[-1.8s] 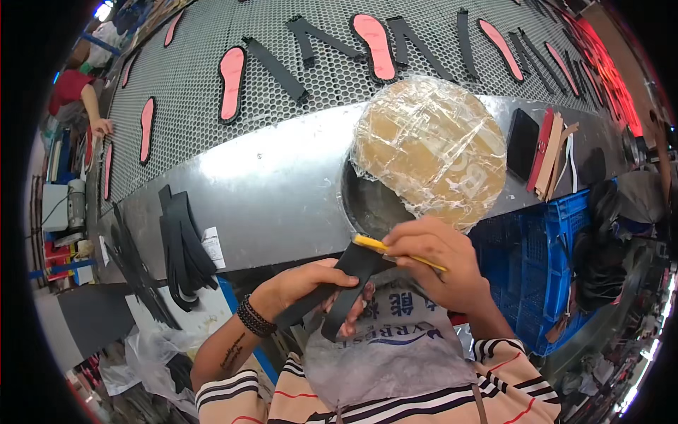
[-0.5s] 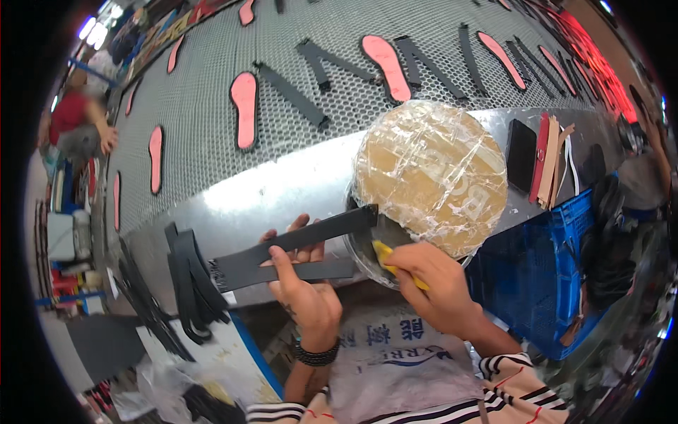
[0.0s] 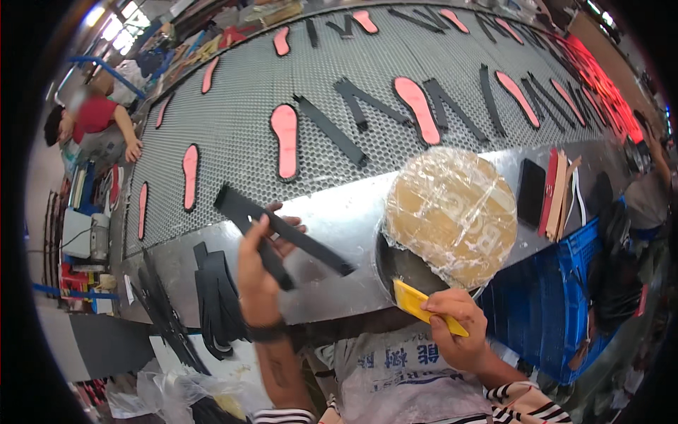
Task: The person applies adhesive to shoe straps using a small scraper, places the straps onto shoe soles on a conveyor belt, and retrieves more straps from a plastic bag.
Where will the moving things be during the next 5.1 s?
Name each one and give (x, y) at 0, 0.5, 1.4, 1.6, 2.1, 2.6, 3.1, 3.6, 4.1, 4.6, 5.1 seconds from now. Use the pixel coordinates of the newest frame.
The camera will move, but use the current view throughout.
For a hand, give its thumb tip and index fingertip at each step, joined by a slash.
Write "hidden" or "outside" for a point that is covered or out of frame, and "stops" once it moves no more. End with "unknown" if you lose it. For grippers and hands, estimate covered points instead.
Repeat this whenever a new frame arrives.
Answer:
yellow glue scraper: (426, 306) (419, 286) (432, 291) (436, 297) (424, 286) (389, 317) (398, 314) (413, 309) (420, 292) (355, 299) (347, 345)
black V-shaped strap: (265, 227) (235, 161) stops
black V-shaped strap: hidden (212, 288) (288, 351) (357, 346) (357, 340) (280, 334) (273, 300) (228, 259) (144, 221) stops
straight black strap: hidden hidden hidden hidden hidden hidden hidden hidden (134, 284) (102, 310) (233, 332)
left hand: (261, 217)/(278, 207) (223, 267)/(205, 262) (298, 350)/(315, 349) (367, 336)/(373, 357) (364, 345)/(372, 353) (280, 329)/(268, 310) (273, 293)/(265, 274) (227, 245)/(236, 226) (143, 277)/(134, 283) (93, 304)/(100, 284) (200, 331)/(208, 322)
right hand: (430, 315)/(431, 305) (437, 283)/(431, 276) (427, 301)/(423, 287) (432, 305)/(428, 292) (423, 289)/(419, 280) (397, 329)/(386, 322) (391, 318)/(381, 308) (430, 311)/(424, 312) (439, 287)/(430, 283) (379, 315)/(369, 308) (367, 348)/(353, 346)

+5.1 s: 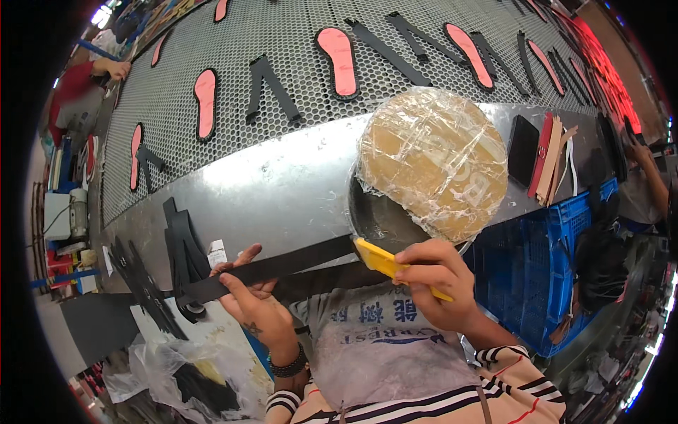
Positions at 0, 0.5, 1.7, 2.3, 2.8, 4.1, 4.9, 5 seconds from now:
yellow glue scraper: (398, 269) (377, 240) (399, 253) (388, 257) (362, 245) (344, 252) (340, 257) (340, 260)
straight black strap: (270, 267) (196, 266) (257, 39) stops
straight black strap: hidden hidden hidden (123, 277) (114, 271) (291, 278) (166, 121) (180, 105)
left hand: (218, 274)/(225, 263) (186, 264)/(194, 245) (226, 39)/(236, 45) (132, 262)/(128, 265) (71, 271)/(77, 253) (285, 286)/(283, 286) (155, 96)/(167, 95) (150, 91)/(148, 94)
right hand: (415, 273)/(408, 269) (394, 257)/(389, 246) (411, 256)/(405, 251) (399, 257)/(391, 254) (377, 255)/(367, 247) (349, 260)/(343, 246) (349, 265)/(343, 253) (352, 268)/(347, 257)

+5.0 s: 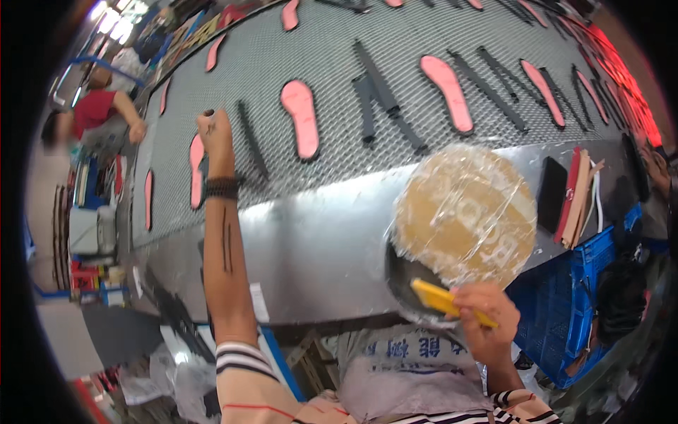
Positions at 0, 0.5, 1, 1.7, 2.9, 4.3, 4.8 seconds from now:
yellow glue scraper: (451, 303) (470, 308) (489, 302) (436, 310) (422, 319) (363, 313) (356, 311)
straight black strap: (377, 77) (400, 74) (407, 69) stops
black V-shaped strap: hidden hidden hidden (214, 296) (358, 350) (247, 299) (221, 280)
left hand: (216, 110)/(211, 112) (393, 85)/(379, 84) (327, 112)/(329, 112) (211, 280)/(205, 281) (374, 327)/(384, 335) (246, 291)/(244, 267) (220, 272)/(219, 250)
right hand: (459, 308)/(459, 301) (477, 314)/(477, 305) (501, 302)/(498, 300) (444, 311)/(440, 307) (424, 320)/(422, 312) (369, 323)/(356, 317) (365, 316)/(354, 312)

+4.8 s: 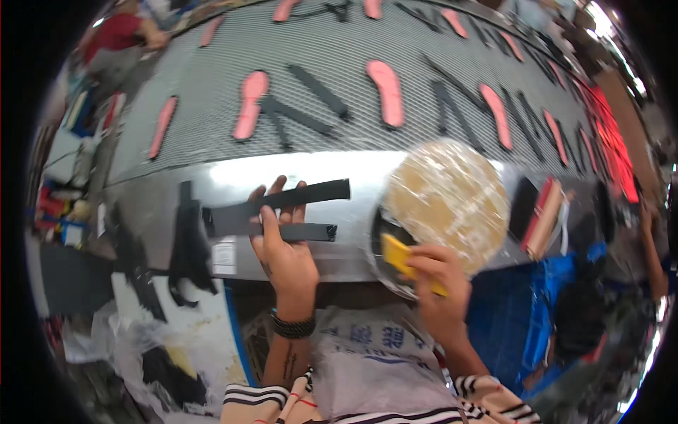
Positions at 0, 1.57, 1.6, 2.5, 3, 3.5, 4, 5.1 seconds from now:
yellow glue scraper: (410, 263) (430, 273) (431, 274) (391, 272) (380, 282) (374, 275) (362, 275) (360, 271)
black V-shaped strap: (263, 215) (215, 110) stops
straight black strap: hidden (240, 203) (240, 206) (264, 282) (243, 268) (309, 293) (296, 292) (252, 90)
left hand: (264, 206)/(265, 186) (196, 261)/(195, 244) (207, 261)/(208, 242) (286, 274)/(279, 274) (224, 261)/(222, 249) (305, 297)/(289, 308) (295, 295)/(281, 303) (160, 232)/(150, 224)
right hand: (416, 271)/(412, 262) (432, 281)/(429, 270) (437, 281)/(435, 270) (393, 276)/(390, 264) (384, 288)/(382, 274) (382, 287)/(378, 273) (362, 289)/(361, 274) (371, 280)/(366, 268)

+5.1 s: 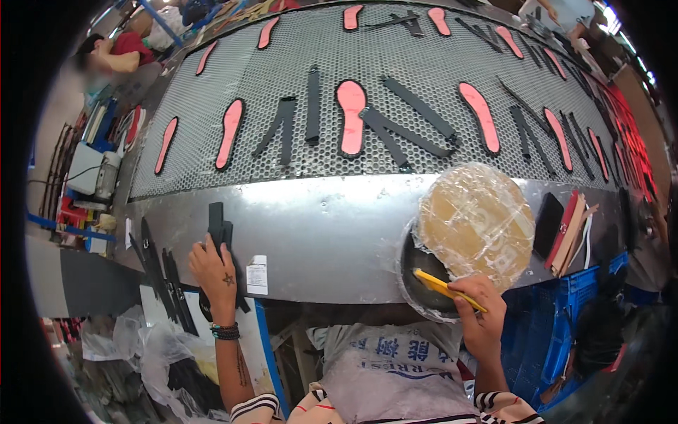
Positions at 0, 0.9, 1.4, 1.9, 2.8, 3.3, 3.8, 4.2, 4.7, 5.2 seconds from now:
yellow glue scraper: (448, 289) (444, 296) (432, 288) (430, 283) (435, 303) (453, 299) (442, 301) (418, 319) (421, 315) (390, 292)
black V-shaped strap: hidden hidden hidden (222, 260) (363, 332) (296, 289) (275, 296) (308, 268) (214, 152) (222, 127)
black V-shaped strap: (225, 254) (215, 255) (224, 253) (221, 254) (221, 254) (221, 254) (221, 254) (221, 254) (221, 254) (211, 261)
left hand: (220, 246)/(207, 237) (197, 246)/(180, 227) (246, 253)/(240, 227) (222, 246)/(228, 214) (384, 323)/(383, 336) (290, 276)/(288, 259) (267, 281)/(262, 265) (292, 261)/(286, 249) (214, 140)/(218, 141) (215, 276)/(208, 253)
right hand: (456, 297)/(454, 287) (447, 303)/(446, 291) (440, 294)/(439, 283) (434, 304)/(434, 294) (441, 301)/(439, 292) (449, 307)/(446, 297) (441, 309)/(438, 304) (410, 332)/(406, 326) (430, 313)/(425, 314) (387, 319)/(379, 304)

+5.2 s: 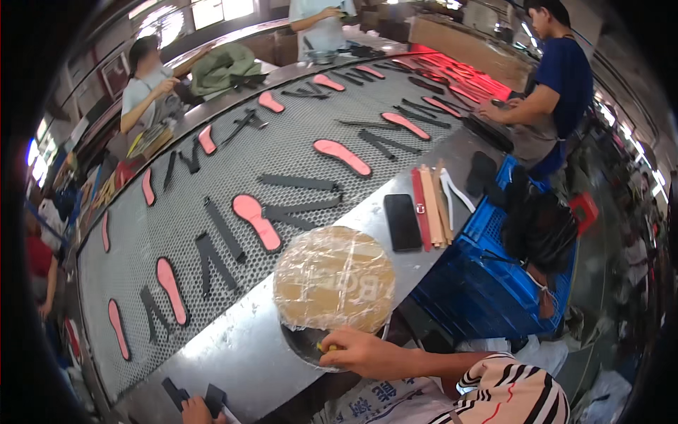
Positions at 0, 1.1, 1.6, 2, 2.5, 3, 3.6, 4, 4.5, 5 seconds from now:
yellow glue scraper: (328, 348) (348, 351) (320, 346) (324, 365) (320, 360) (295, 386) (302, 373) (283, 371) (309, 356) (294, 368)
black V-shaped strap: (210, 408) (326, 399) (318, 401) (252, 409) (234, 414) (221, 384) (128, 326) (112, 318) stops
left hand: (221, 415)/(203, 401) (328, 385)/(342, 403) (322, 403)/(333, 403) (239, 404)/(228, 393) (222, 410)/(212, 399) (200, 387)/(196, 376) (124, 321)/(125, 322) (95, 325)/(86, 320) outside unknown
right hand: (342, 365)/(327, 360) (352, 354)/(339, 345) (329, 352)/(315, 344) (336, 367)/(322, 367) (327, 367)/(315, 368) (310, 389)/(295, 390) (314, 368)/(304, 375) (289, 368)/(285, 373) (319, 347)/(315, 353) (300, 367)/(291, 365)

